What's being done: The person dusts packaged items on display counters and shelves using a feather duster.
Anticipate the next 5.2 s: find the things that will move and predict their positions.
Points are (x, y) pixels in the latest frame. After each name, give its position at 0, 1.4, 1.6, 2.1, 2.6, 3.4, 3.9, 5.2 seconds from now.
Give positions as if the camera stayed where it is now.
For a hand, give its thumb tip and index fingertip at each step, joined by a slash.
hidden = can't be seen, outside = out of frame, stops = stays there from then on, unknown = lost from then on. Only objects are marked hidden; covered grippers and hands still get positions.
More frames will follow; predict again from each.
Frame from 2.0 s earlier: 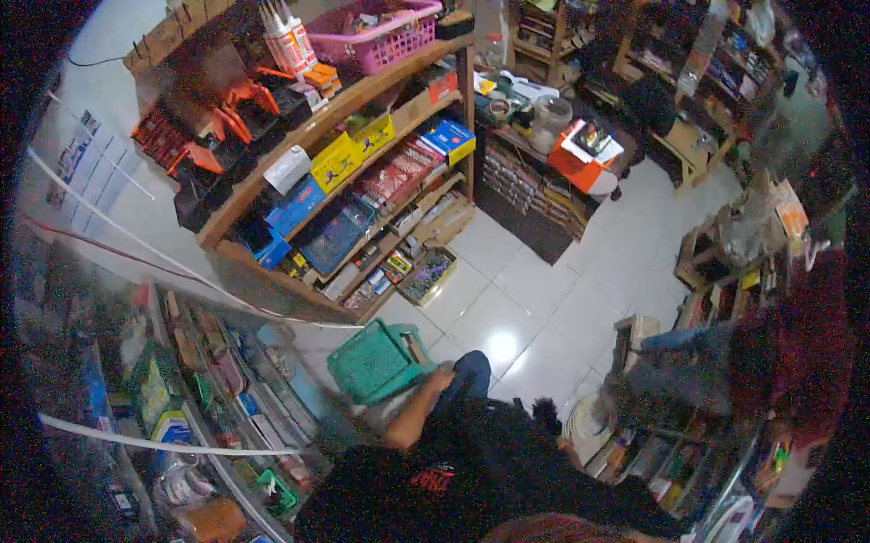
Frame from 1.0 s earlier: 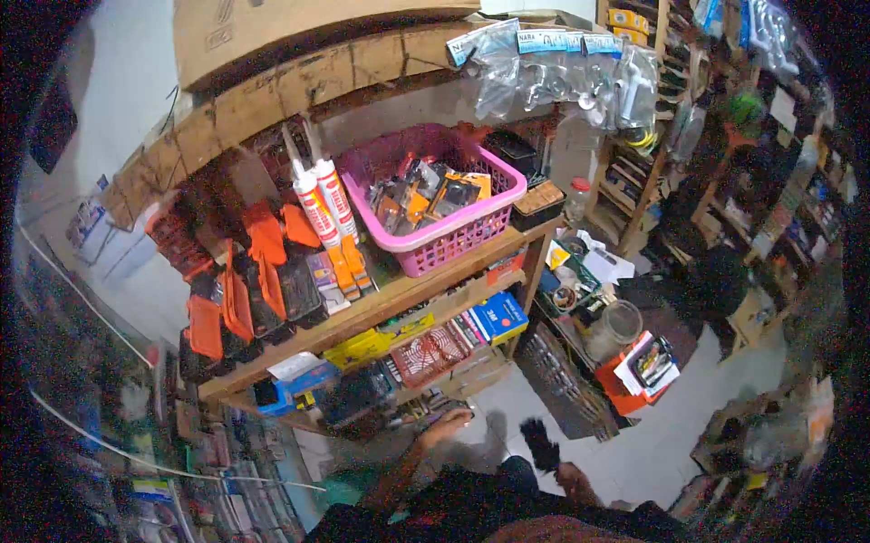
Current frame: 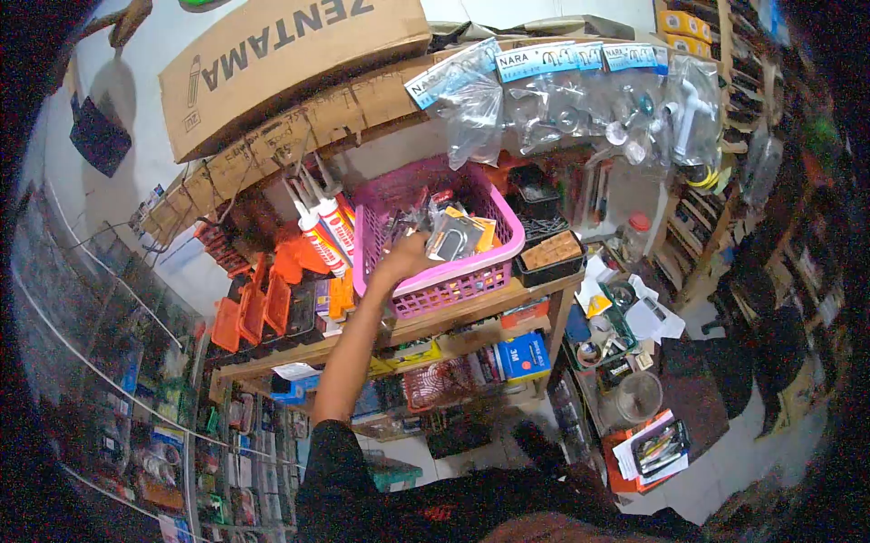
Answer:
black feather duster: (541, 451) (516, 356) (518, 340) (503, 303) (434, 280) (429, 240) (420, 217) (423, 253)
packaged padlock: (453, 238) (400, 223) (402, 228) (414, 227) (403, 211) (399, 247) (398, 249) hidden
left hand: (447, 266)/(432, 243) (388, 241)/(404, 228) (379, 229)/(404, 223) (361, 215)/(404, 216) (360, 218)/(402, 224) (372, 221)/(402, 221) (372, 216)/(405, 215) (367, 216)/(412, 219)
right hand: (569, 462)/(559, 459) (540, 439)/(543, 444) (522, 434)/(528, 437) (494, 427)/(508, 413) (459, 386)/(462, 377) (467, 338)/(470, 349) (460, 308)/(461, 323) (441, 348)/(439, 357)

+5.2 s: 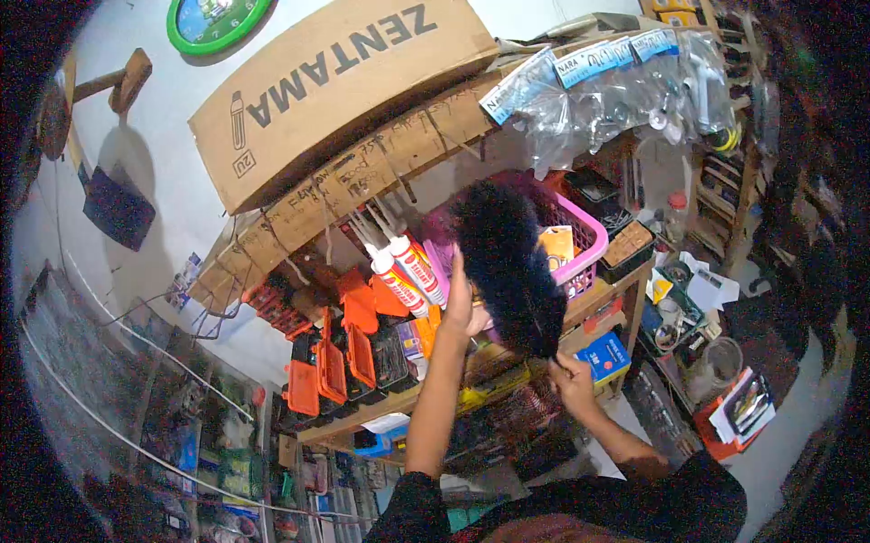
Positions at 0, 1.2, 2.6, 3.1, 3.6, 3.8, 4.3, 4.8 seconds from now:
black feather duster: (513, 274) (495, 277) (509, 281) (509, 278) (505, 275) (503, 273) (519, 268) (532, 266)
left hand: (456, 247)/(499, 242) (470, 296)/(471, 282) (460, 253)/(491, 239) (465, 253)/(500, 246) (469, 258)/(501, 251) (472, 260)/(504, 252) (466, 250)/(505, 244) (471, 249)/(507, 243)
right hand: (551, 364)/(550, 374) (544, 363)/(545, 373) (583, 347)/(583, 358) (583, 348)/(585, 361) (573, 346)/(577, 360) (572, 347)/(575, 357) (579, 347)/(585, 364) (592, 350)/(597, 364)

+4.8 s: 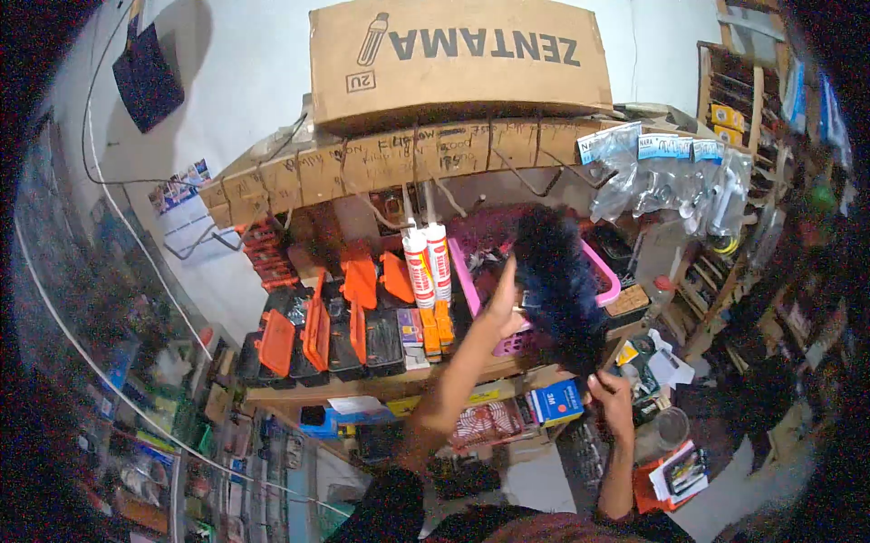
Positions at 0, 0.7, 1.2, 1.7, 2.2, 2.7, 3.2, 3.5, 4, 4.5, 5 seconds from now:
black feather duster: (560, 292) (552, 307) (553, 298) (532, 321) (542, 322) (536, 320) (538, 323) (536, 322) (545, 331) stops
left hand: (518, 259)/(548, 265) (512, 254)/(549, 263) (510, 249)/(554, 256) (518, 258)/(551, 259) (511, 262)/(541, 264) (515, 263)/(544, 266) (513, 258)/(544, 261) (508, 262)/(539, 266) (513, 255)/(547, 258) (511, 252)/(544, 254) (523, 244)/(559, 251)
right hand: (592, 379)/(592, 392) (576, 390)/(574, 407) (566, 384)/(566, 402) (534, 409)/(536, 420) (535, 401)/(533, 417) (526, 404)/(528, 417) (526, 409)/(529, 424) (529, 409)/(531, 421) (532, 413)/(533, 421) (530, 412)/(531, 424) (520, 413)/(524, 421)

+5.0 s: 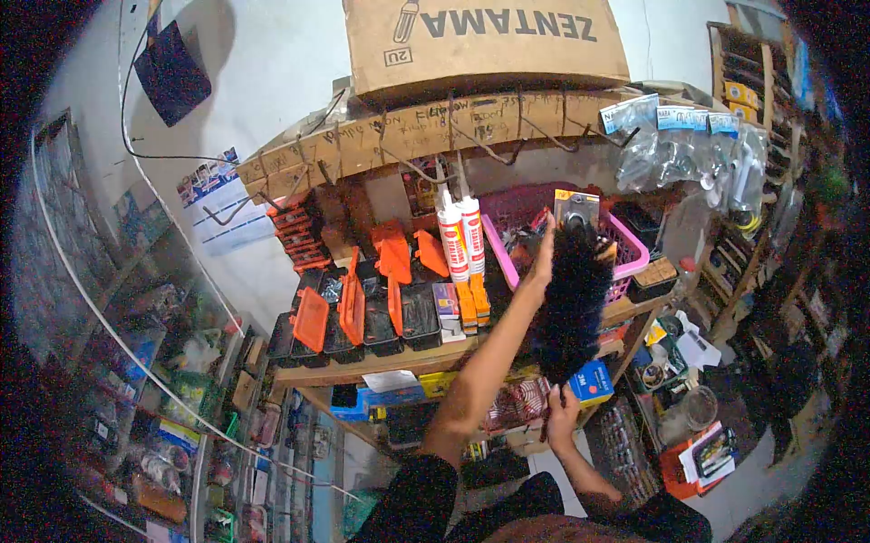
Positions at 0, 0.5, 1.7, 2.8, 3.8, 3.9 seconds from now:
black feather duster: (574, 304) (571, 310) (585, 273) (588, 289) (588, 295) (585, 306)
left hand: (556, 208)/(589, 217) (561, 207)/(596, 219) (547, 217)/(578, 225) (546, 218)/(572, 227) (552, 214)/(580, 225) (553, 215)/(584, 230)
right hand: (556, 385)/(559, 394) (557, 386)/(556, 397) (577, 361)/(575, 374) (569, 369)/(571, 382) (574, 374)/(576, 388) (569, 385)/(570, 398)

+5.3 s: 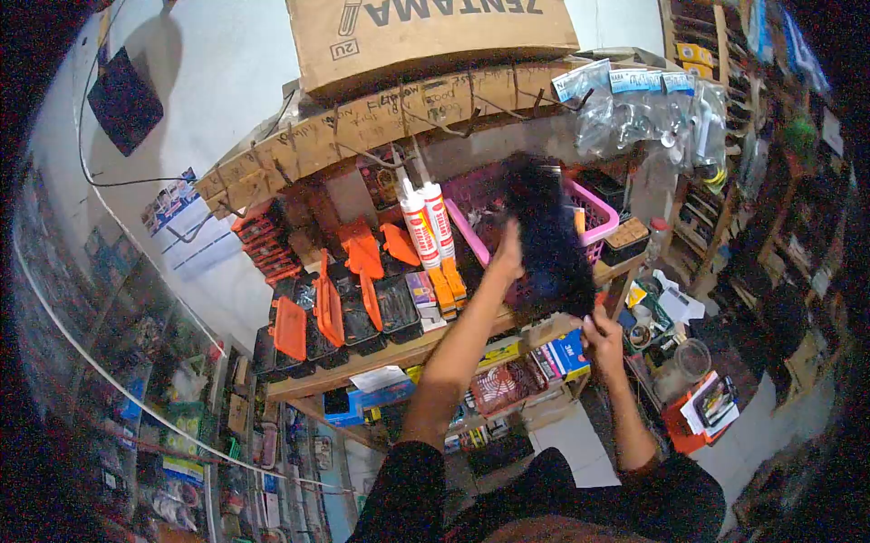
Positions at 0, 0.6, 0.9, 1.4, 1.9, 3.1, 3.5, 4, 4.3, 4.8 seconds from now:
black feather duster: (549, 242) (556, 249) (540, 256) (543, 255) (537, 247) (561, 250) (549, 264) (547, 263) (553, 245) (563, 281)
packaged padlock: (549, 176) (545, 182) (543, 185) (545, 185) (545, 187) (522, 196) (538, 186) (540, 187) (539, 193) (537, 203)
right hand: (581, 324)/(581, 333) (585, 334)/(585, 352) (584, 336)/(585, 350) (585, 335)/(586, 354) (583, 328)/(586, 346) (578, 343)/(577, 356) (580, 348)/(584, 367) (584, 345)/(581, 360) (591, 323)/(588, 338) (560, 362)/(560, 378)

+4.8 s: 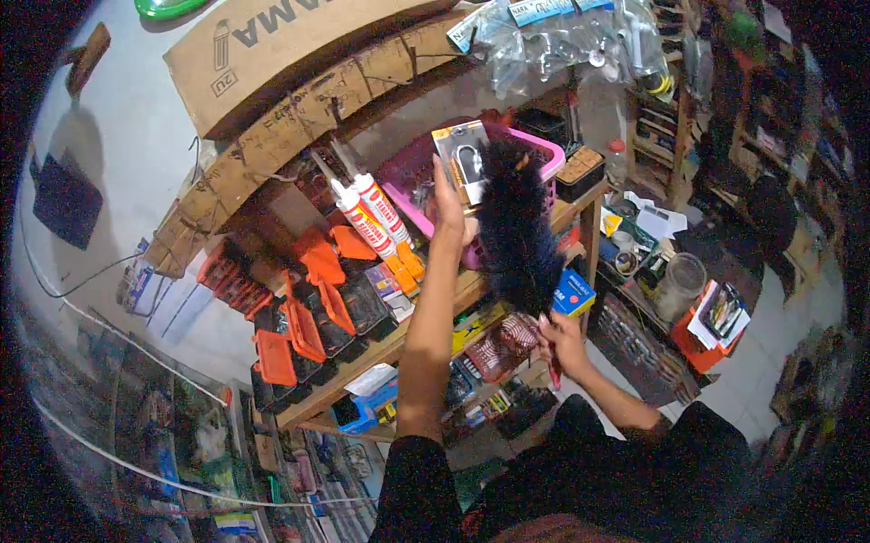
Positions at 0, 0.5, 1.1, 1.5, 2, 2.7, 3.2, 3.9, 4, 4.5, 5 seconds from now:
black feather duster: (519, 233) (518, 251) (520, 243) (497, 189) (483, 202) (485, 194) (478, 214) (500, 255) (506, 251) (521, 242) (512, 237)
packaged padlock: (465, 163) (469, 164) (469, 164) (474, 152) (480, 139) (475, 141) (472, 143) (464, 159) (464, 159) (461, 166) (448, 169)
left hand: (434, 156)/(471, 149) (437, 156)/(466, 148) (442, 155)/(471, 148) (444, 161)/(479, 156) (434, 163)/(472, 156) (428, 171)/(474, 161) (438, 175)/(492, 172) (423, 159)/(473, 151) (425, 161)/(472, 152) (422, 163)/(466, 153) (423, 165)/(457, 152)
right hand: (539, 318)/(544, 334) (537, 328)/(539, 341) (542, 325)/(543, 332) (551, 275)/(556, 283) (541, 281)/(543, 283) (536, 282)/(537, 285) (516, 308)/(521, 311) (533, 335)/(535, 344) (537, 336)/(538, 342) (543, 326)/(548, 333) (553, 318)/(558, 327)

